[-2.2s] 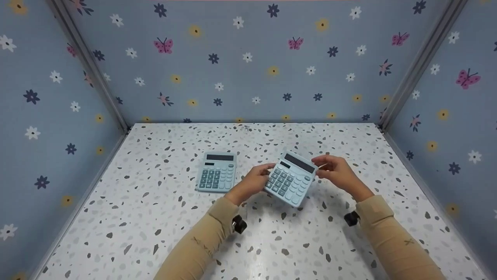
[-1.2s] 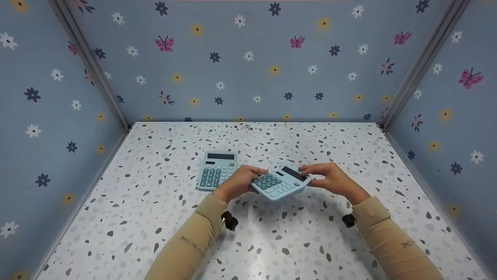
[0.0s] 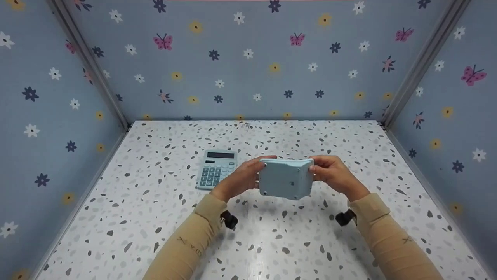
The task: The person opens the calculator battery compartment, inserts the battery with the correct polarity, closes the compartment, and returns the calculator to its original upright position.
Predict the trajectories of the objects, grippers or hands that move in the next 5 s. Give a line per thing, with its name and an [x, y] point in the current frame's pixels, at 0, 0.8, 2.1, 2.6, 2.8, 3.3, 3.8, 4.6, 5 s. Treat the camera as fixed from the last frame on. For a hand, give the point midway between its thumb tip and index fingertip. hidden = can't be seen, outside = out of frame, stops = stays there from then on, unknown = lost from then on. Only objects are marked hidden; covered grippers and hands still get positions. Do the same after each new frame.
light blue calculator: [285, 178] [283, 179] [273, 174] stops
light blue battery cover: [300, 179] [295, 177] [287, 167] [287, 168] [288, 167] [291, 168] [292, 169] [292, 169] [295, 163]
right hand: [301, 163] [295, 158] [280, 160] [278, 160] [279, 160] [282, 161] [282, 163] [282, 166] [288, 158]

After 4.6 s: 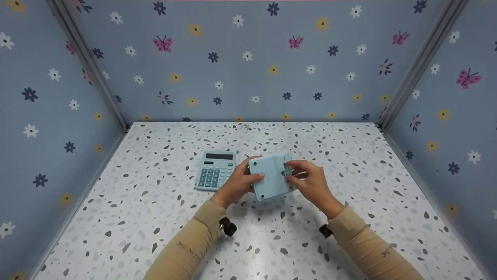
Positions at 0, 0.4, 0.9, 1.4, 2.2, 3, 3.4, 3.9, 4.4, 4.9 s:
light blue calculator: [273, 176] [272, 175] [268, 174] [265, 173] [262, 173] [255, 172] [253, 172] [250, 169] [245, 167] [236, 165]
light blue battery cover: [290, 170] [293, 164] [306, 156] [318, 156] [327, 162] [330, 176] stops
left hand: [259, 162] [257, 161] [254, 160] [250, 159] [247, 158] [239, 158] [237, 158] [235, 157] [229, 154] [221, 152]
right hand: [281, 167] [287, 159] [299, 151] [310, 150] [321, 159] [325, 174] [325, 174] [323, 172] [311, 168] [294, 168]

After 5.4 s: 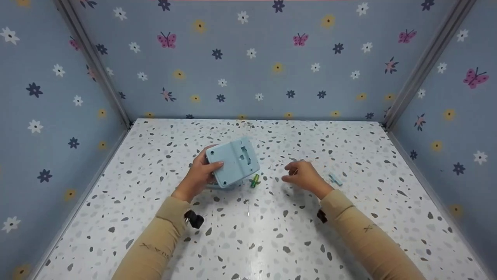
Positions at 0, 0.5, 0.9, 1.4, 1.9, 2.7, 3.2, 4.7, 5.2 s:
light blue calculator: [232, 162] [224, 161] [220, 161] [218, 161] [217, 161] [218, 161] [221, 161] [241, 161] [248, 163]
green and yellow battery: [255, 180] [255, 180] [255, 180] [255, 182] [254, 182] [257, 174] [263, 164] [269, 156] [268, 157]
left hand: [217, 149] [209, 149] [206, 149] [203, 149] [202, 150] [203, 150] [207, 149] [225, 148] [233, 149]
right hand: [278, 170] [264, 175] [255, 176] [250, 177] [248, 177] [253, 172] [258, 162] [263, 153] [262, 150]

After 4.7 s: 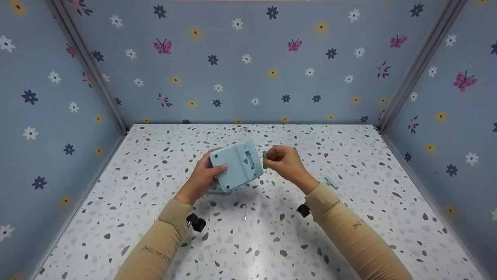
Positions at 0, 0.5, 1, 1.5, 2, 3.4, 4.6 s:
light blue calculator: [237, 166] [244, 168] [249, 169] [251, 169] [253, 170] stops
left hand: [221, 153] [229, 154] [235, 154] [237, 155] [240, 157] stops

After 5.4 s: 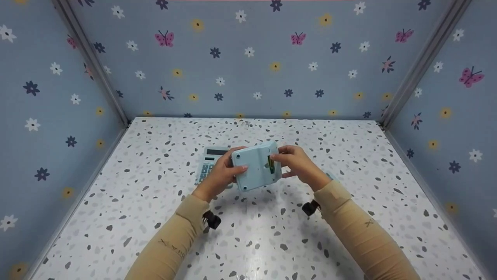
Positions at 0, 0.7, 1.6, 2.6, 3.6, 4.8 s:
light blue battery cover: [332, 176] [332, 176] [332, 176] [332, 176] [331, 177] [327, 167]
right hand: [267, 150] [266, 152] [293, 152] [323, 163] [324, 172] [319, 162]

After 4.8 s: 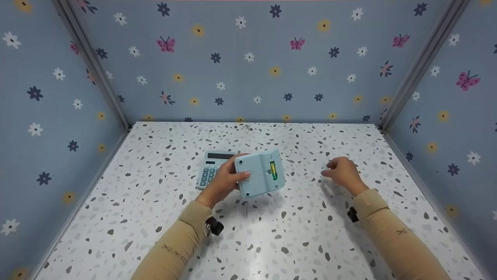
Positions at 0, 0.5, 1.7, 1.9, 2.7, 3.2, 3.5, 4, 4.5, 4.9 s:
light blue battery cover: [327, 170] [317, 165] [294, 167] [291, 167] [281, 167] stops
right hand: [319, 166] [307, 163] [286, 163] [283, 164] [273, 164] [272, 164] [272, 164] [273, 167] [273, 169] [275, 166]

